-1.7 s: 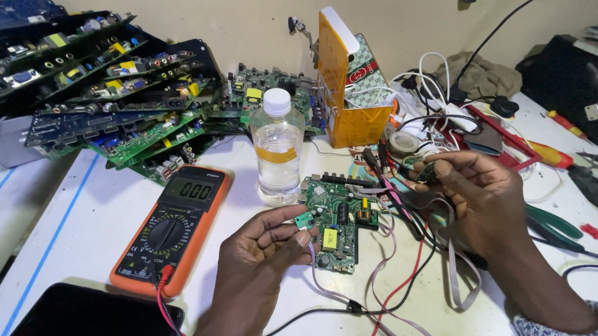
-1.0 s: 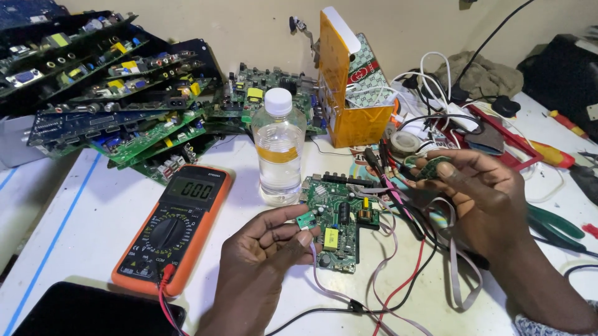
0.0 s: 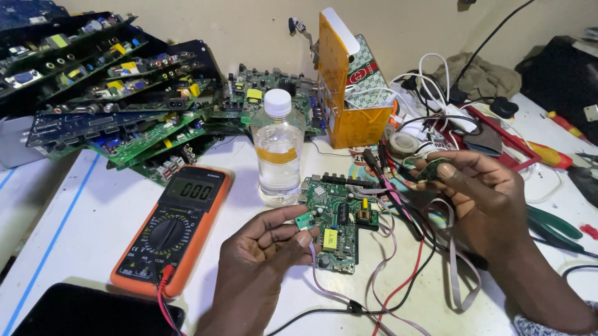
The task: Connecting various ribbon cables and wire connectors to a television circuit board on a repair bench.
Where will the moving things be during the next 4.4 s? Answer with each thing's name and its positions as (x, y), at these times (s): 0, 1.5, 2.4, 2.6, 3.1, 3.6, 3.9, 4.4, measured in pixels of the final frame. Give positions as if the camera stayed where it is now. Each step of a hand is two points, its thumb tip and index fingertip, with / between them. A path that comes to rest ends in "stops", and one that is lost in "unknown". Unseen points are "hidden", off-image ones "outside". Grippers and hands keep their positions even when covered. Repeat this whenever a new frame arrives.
tiny green board with red LED: (305, 221) (306, 221) (307, 221) (307, 222) (309, 220) (339, 243) (315, 222) (360, 218)
narrow green button board: (432, 169) (432, 172) (432, 172) (432, 173) (413, 193) hidden hidden hidden
grey ribbon cable: (452, 252) (452, 253) (452, 254) (452, 254) (451, 278) (400, 280) (387, 260) (383, 263)
left hand: (308, 234)/(304, 209) (310, 236)/(305, 210) (308, 235)/(305, 210) (310, 235)/(305, 210) (315, 238)/(306, 207) (339, 254)/(334, 242) (317, 237)/(312, 228) (343, 223)/(358, 213)
right hand: (441, 172)/(435, 159) (442, 174)/(434, 164) (445, 176)/(434, 164) (444, 176)/(431, 164) (427, 186)/(415, 172) (365, 225)/(355, 215) (400, 206)/(391, 196) (391, 215)/(385, 208)

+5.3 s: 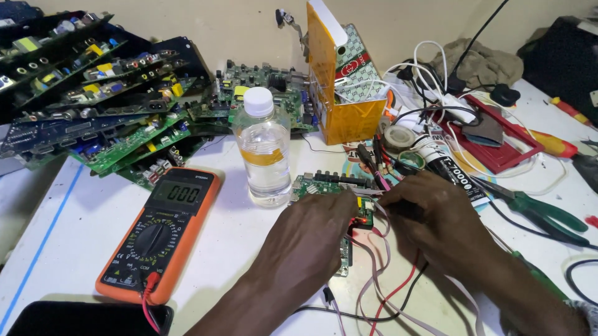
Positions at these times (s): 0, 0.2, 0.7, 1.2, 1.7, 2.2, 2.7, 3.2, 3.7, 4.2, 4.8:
tiny green board with red LED: (355, 221) (361, 220) (363, 224) (346, 217) (374, 293) (356, 284) (339, 276) (324, 269) hidden hidden hidden
grey ribbon cable: (376, 266) (379, 266) (381, 269) (382, 266) (400, 261) (395, 266) (392, 280) (392, 283) (393, 273) (397, 274) (400, 269)
left hand: (310, 235)/(343, 227) (316, 234)/(337, 223) (319, 234)/(342, 221) (332, 223)/(337, 215) (393, 310)/(375, 293) (318, 242)/(333, 206) (308, 249)/(346, 218) (317, 256)/(337, 236) (315, 251)/(327, 248) (316, 249)/(329, 243) (313, 247)/(324, 249)
right hand: (387, 216)/(380, 210) (389, 221)/(386, 213) (389, 222)/(390, 225) (400, 219)/(403, 222) (359, 209)/(361, 194) (374, 203)/(372, 192) (360, 197)/(369, 196) (367, 208)/(355, 186) (353, 193)/(373, 193) (373, 205)/(360, 190) (377, 181)/(375, 178)

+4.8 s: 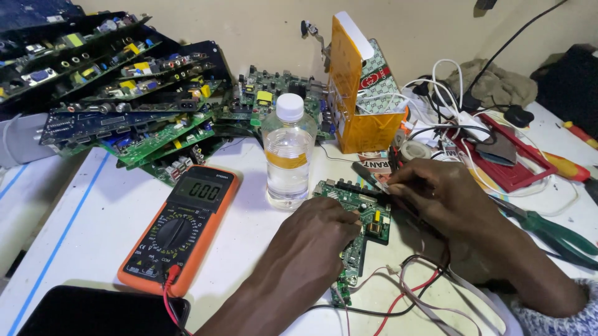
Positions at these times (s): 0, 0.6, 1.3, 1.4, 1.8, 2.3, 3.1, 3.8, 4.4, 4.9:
small green TV mainboard: (351, 228) (349, 229) (347, 229) (348, 227) (395, 208) (451, 254) outside outside hidden hidden
grey ribbon cable: (407, 280) (406, 303) (425, 271) stops
left hand: (325, 252)/(337, 254) (324, 237)/(331, 241) (311, 245)/(316, 228) (319, 230)/(318, 219) (305, 200)/(317, 185) (306, 201)/(314, 181) (331, 207)/(332, 186) (331, 210)/(333, 192) (338, 220)/(346, 198) (314, 191)/(248, 136)
right hand: (392, 190)/(390, 187) (409, 272)/(405, 284) (340, 187)/(351, 186) (341, 185)/(361, 184) (435, 211)/(440, 195) (519, 335)/(519, 312) outside outside unknown

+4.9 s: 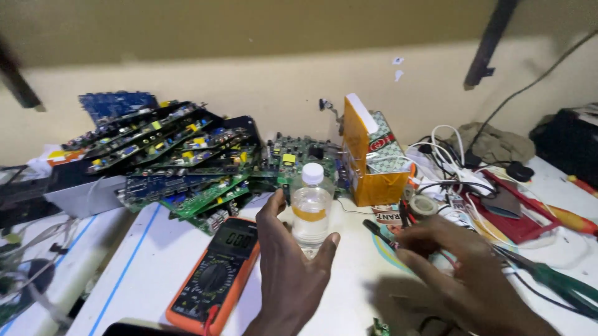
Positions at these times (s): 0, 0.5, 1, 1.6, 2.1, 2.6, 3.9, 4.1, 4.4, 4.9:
clear plastic bottle with white cap: (311, 209) (152, 178) (141, 225) stops
large green TV mainboard with black heatsink: (304, 157) (304, 157) (304, 157) (297, 153) (377, 204) (361, 274) (335, 268) (337, 261) (339, 261) (337, 271)
translucent strip of tape: hidden hidden hidden hidden hidden hidden (356, 226) (421, 183) (422, 184) (433, 193)
left hand: (333, 239)/(281, 194) (216, 196)/(152, 163) (176, 231)/(111, 216) (242, 230)/(227, 218) (252, 221)/(266, 204) (302, 251)/(284, 259) (285, 240)/(302, 252) (258, 232)/(288, 242) (221, 248)/(274, 237) (234, 279)/(261, 252)
right hand: (400, 256)/(395, 243) (342, 252)/(331, 237) (344, 197)/(345, 193) (326, 152)/(339, 160) (443, 183)/(461, 192) (415, 208)/(438, 222) (372, 236)/(378, 236) (411, 218)/(414, 219) (427, 204)/(429, 204) (437, 196)/(455, 213)

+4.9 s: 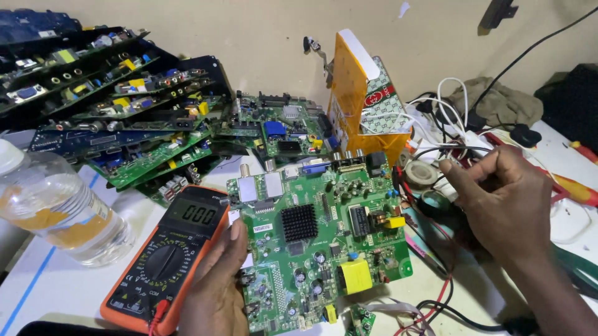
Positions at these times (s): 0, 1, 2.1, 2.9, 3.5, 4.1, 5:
large green TV mainboard with black heatsink: (320, 243) (312, 243) (325, 214) (297, 211) (328, 241) (307, 237) (278, 213)
left hand: (203, 255)/(234, 225) (214, 227)/(221, 229) (269, 243)/(277, 215) (246, 218)/(210, 227) (283, 254)/(265, 207) (289, 242)/(282, 219) (270, 180)/(220, 167)
right hand: (446, 165)/(467, 186) (386, 213)/(376, 208) (404, 202)/(392, 185) (377, 215)/(388, 218) (398, 202)/(390, 205) (324, 258)/(365, 182) (362, 274)/(369, 197)

